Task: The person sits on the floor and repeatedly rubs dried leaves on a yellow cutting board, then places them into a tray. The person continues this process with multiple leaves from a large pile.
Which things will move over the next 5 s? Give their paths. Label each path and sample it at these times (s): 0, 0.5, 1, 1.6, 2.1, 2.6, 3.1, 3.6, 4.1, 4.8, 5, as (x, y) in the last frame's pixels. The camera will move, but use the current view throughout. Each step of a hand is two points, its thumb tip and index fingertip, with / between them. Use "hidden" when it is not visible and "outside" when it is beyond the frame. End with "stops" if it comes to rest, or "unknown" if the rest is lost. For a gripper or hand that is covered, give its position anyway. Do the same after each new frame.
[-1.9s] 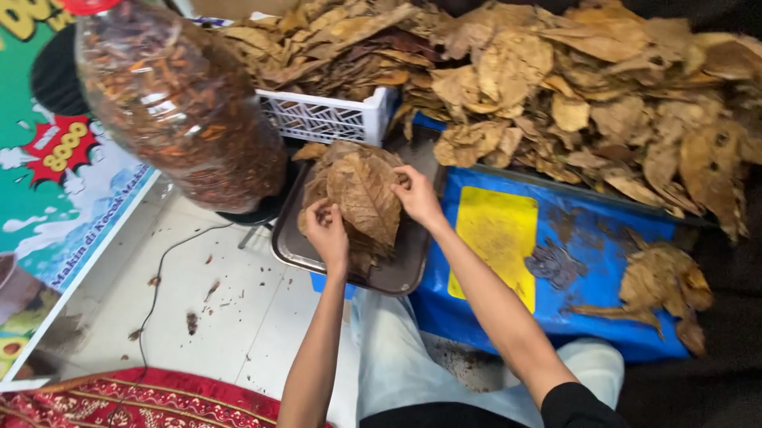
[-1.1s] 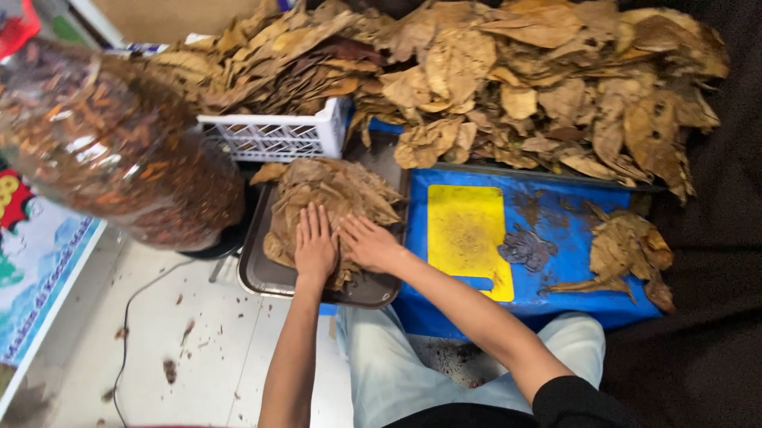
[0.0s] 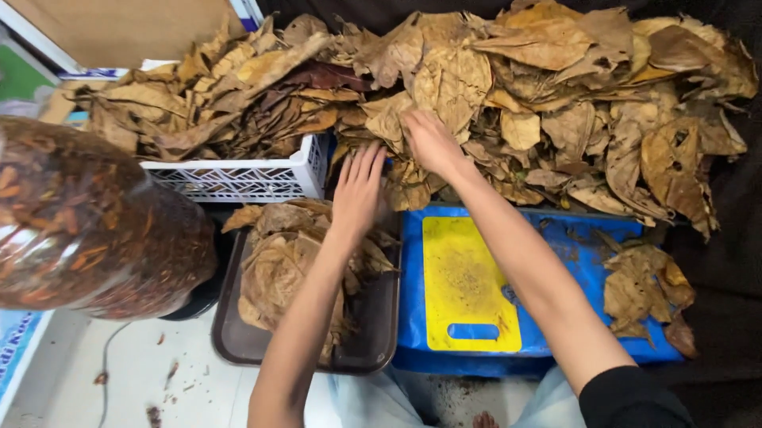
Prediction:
small pointed dried leaf: (387, 117) (399, 116) (401, 115) (440, 134) (463, 288) (446, 297) (445, 300) (448, 285) (444, 277) (446, 289) (444, 289)
left hand: (380, 185)/(384, 148) (365, 144)/(370, 133) (383, 159)/(393, 140) (404, 196)/(424, 181) (455, 300)/(454, 295) (444, 297)/(444, 298) (449, 318)/(460, 303) (462, 324)/(461, 296) (465, 329)/(463, 299) (454, 324)/(457, 312) (459, 338)/(458, 321)
right hand: (409, 138)/(400, 118) (433, 145)/(423, 121) (435, 128)/(432, 131) (495, 163)/(492, 166) (473, 334)/(471, 317) (469, 308)/(468, 300) (469, 320)/(459, 300) (467, 334)/(468, 314) (449, 318)/(458, 287) (508, 307)/(503, 289) (502, 303)/(502, 281)

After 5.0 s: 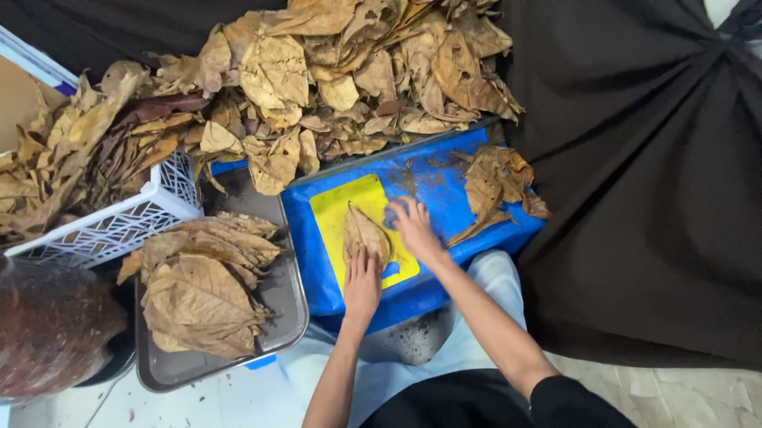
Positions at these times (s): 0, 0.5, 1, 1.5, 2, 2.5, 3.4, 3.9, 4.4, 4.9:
small pointed dried leaf: (367, 239) (359, 233) (356, 251) (360, 247) (365, 251) (371, 252) (376, 255) (383, 226) (382, 214) (370, 221)
gray wiping cloth: (396, 215) (375, 239) (356, 217) (389, 254) (374, 236) (379, 205) (386, 273) (415, 222) (365, 226) (386, 185)
left hand: (379, 269)/(373, 255) (374, 273)/(373, 261) (375, 277)/(371, 261) (369, 274)/(368, 259) (381, 278)/(361, 249) (381, 281)/(367, 252) (364, 255)/(361, 227) (369, 254)/(365, 237) (374, 264)/(365, 245) (367, 273)/(364, 248)
right hand: (395, 222)/(386, 204) (368, 248)/(362, 237) (348, 225)/(342, 215) (388, 263)/(377, 251) (371, 253)/(359, 236) (387, 214)/(383, 198) (386, 286)/(380, 272) (415, 225)/(418, 206) (366, 234)/(353, 223) (385, 189)/(377, 173)

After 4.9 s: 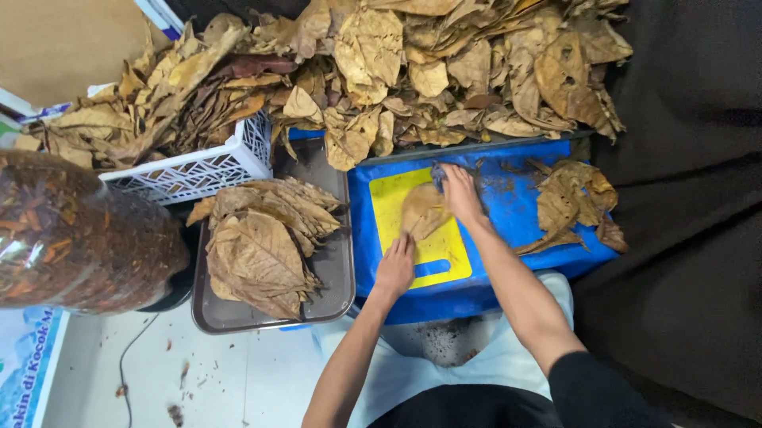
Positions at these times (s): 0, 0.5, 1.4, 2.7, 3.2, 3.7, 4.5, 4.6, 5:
small pointed dried leaf: (424, 212) (413, 217) (409, 229) (411, 231) (417, 246) (412, 237) (412, 247) (414, 247) (410, 235)
gray wiping cloth: (443, 178) (402, 237) (422, 194) (430, 191) (407, 222) (411, 192) (429, 223) (436, 230) (430, 210)
left hand: (411, 262)/(412, 237) (417, 275)/(428, 257) (415, 259)/(415, 249) (415, 264)/(416, 243) (417, 262)/(412, 240) (417, 267)/(411, 240) (416, 274)/(406, 234) (415, 275)/(406, 235) (410, 262)/(414, 243)
right hand: (444, 182)/(439, 165) (406, 245)/(390, 237) (433, 199)/(421, 180) (439, 201)/(429, 180) (416, 232)/(401, 220) (414, 201)/(408, 185) (436, 236)/(421, 221) (444, 245)/(429, 230) (440, 219)/(427, 196)

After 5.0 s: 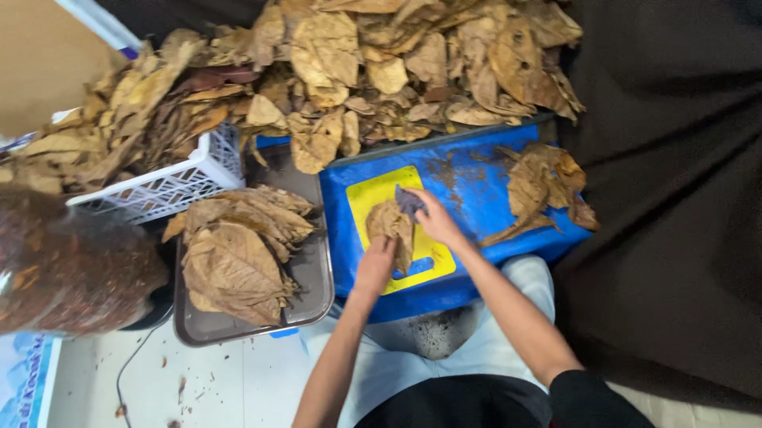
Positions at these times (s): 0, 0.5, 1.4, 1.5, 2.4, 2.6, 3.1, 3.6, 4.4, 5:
small pointed dried leaf: (392, 229) (393, 235) (393, 242) (394, 242) (393, 229) (385, 224) (394, 227) (386, 221) (383, 204) (395, 218)
gray wiping cloth: (408, 202) (375, 227) (384, 231) (385, 232) (417, 225) (392, 221) (403, 257) (439, 207) (444, 199) (444, 199)
left hand: (394, 256)/(397, 237) (406, 266)/(402, 247) (373, 226)/(377, 211) (375, 227)/(377, 210) (386, 230)/(383, 207) (380, 233)/(382, 208) (384, 228)/(384, 206) (402, 232)/(397, 220) (405, 219)/(394, 207) (393, 228)/(393, 225)
right hand: (419, 210)/(404, 189) (383, 238)/(366, 234) (386, 254)/(382, 241) (384, 254)/(376, 238) (407, 219)/(410, 214) (379, 237)/(382, 215) (405, 273)/(395, 260) (419, 215)/(429, 196) (385, 207)/(389, 205) (395, 222)/(393, 220)

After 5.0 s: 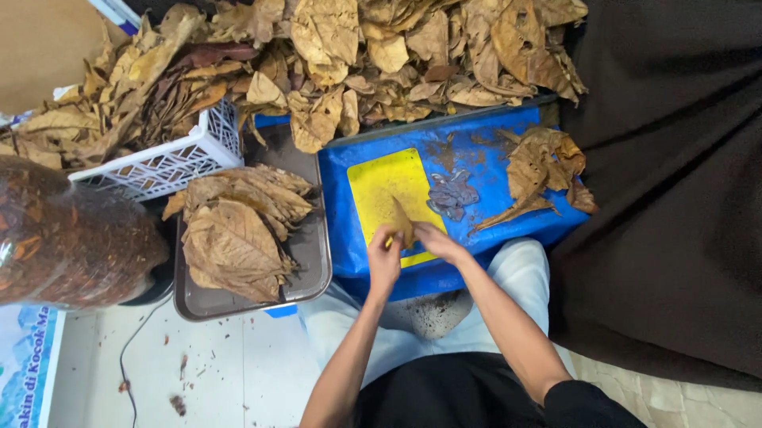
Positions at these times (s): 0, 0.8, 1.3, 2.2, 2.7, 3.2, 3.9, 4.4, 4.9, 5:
small pointed dried leaf: (402, 222) (392, 214) (395, 212) (393, 207) (385, 215) (385, 213) (397, 228) (402, 209) (409, 201) (407, 202)
gray wiping cloth: (452, 195) (452, 195) (452, 195) (404, 231) (395, 200) (394, 177) (402, 208) (409, 229) (438, 216) (437, 197)
left hand: (400, 232)/(401, 230) (404, 249)/(398, 224) (400, 249)/(400, 226) (410, 253)/(398, 232) (413, 253)/(401, 230) (401, 244)/(397, 227) (388, 203)/(396, 187) (391, 209)/(397, 189) (407, 213)/(403, 193) (409, 217)/(402, 194)
right hand: (403, 226)/(400, 223) (406, 233)/(409, 212) (404, 267)/(404, 227) (408, 243)/(403, 226) (399, 207)/(394, 188) (403, 187)/(399, 165) (396, 224)/(395, 207) (410, 244)/(401, 230) (438, 216)/(435, 204) (436, 191)/(437, 177)

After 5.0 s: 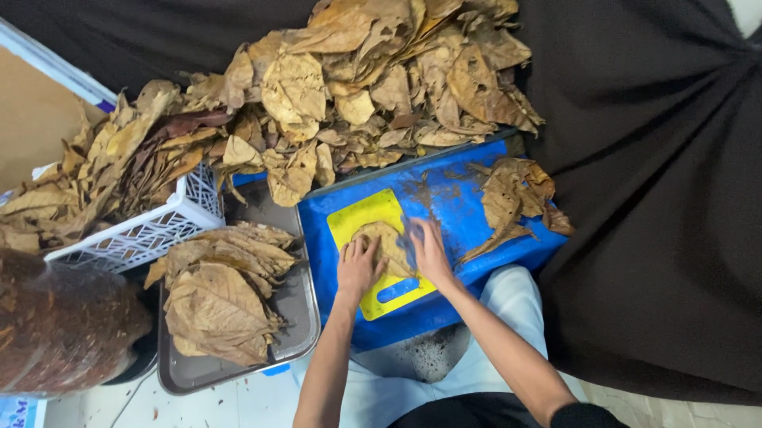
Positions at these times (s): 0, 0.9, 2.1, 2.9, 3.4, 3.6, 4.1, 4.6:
small pointed dried leaf: (385, 247) (384, 247) (381, 247) (370, 253) (380, 246) (367, 253) (365, 259) (370, 252)
gray wiping cloth: (411, 241) (414, 275) (412, 262) (373, 241) (407, 222) (365, 247) (353, 238) (386, 217)
left hand: (388, 261)/(379, 239) (375, 257)/(376, 235) (373, 267)/(373, 244) (376, 271)/(374, 260) (375, 268)/(373, 255) (376, 269)/(374, 263) stops
right hand: (410, 235)/(409, 221) (423, 286)/(410, 267) (421, 271)/(405, 263) (378, 257)/(362, 248) (417, 230)/(396, 219) (375, 253)/(352, 244) (362, 241)/(350, 229) (393, 214)/(394, 203)

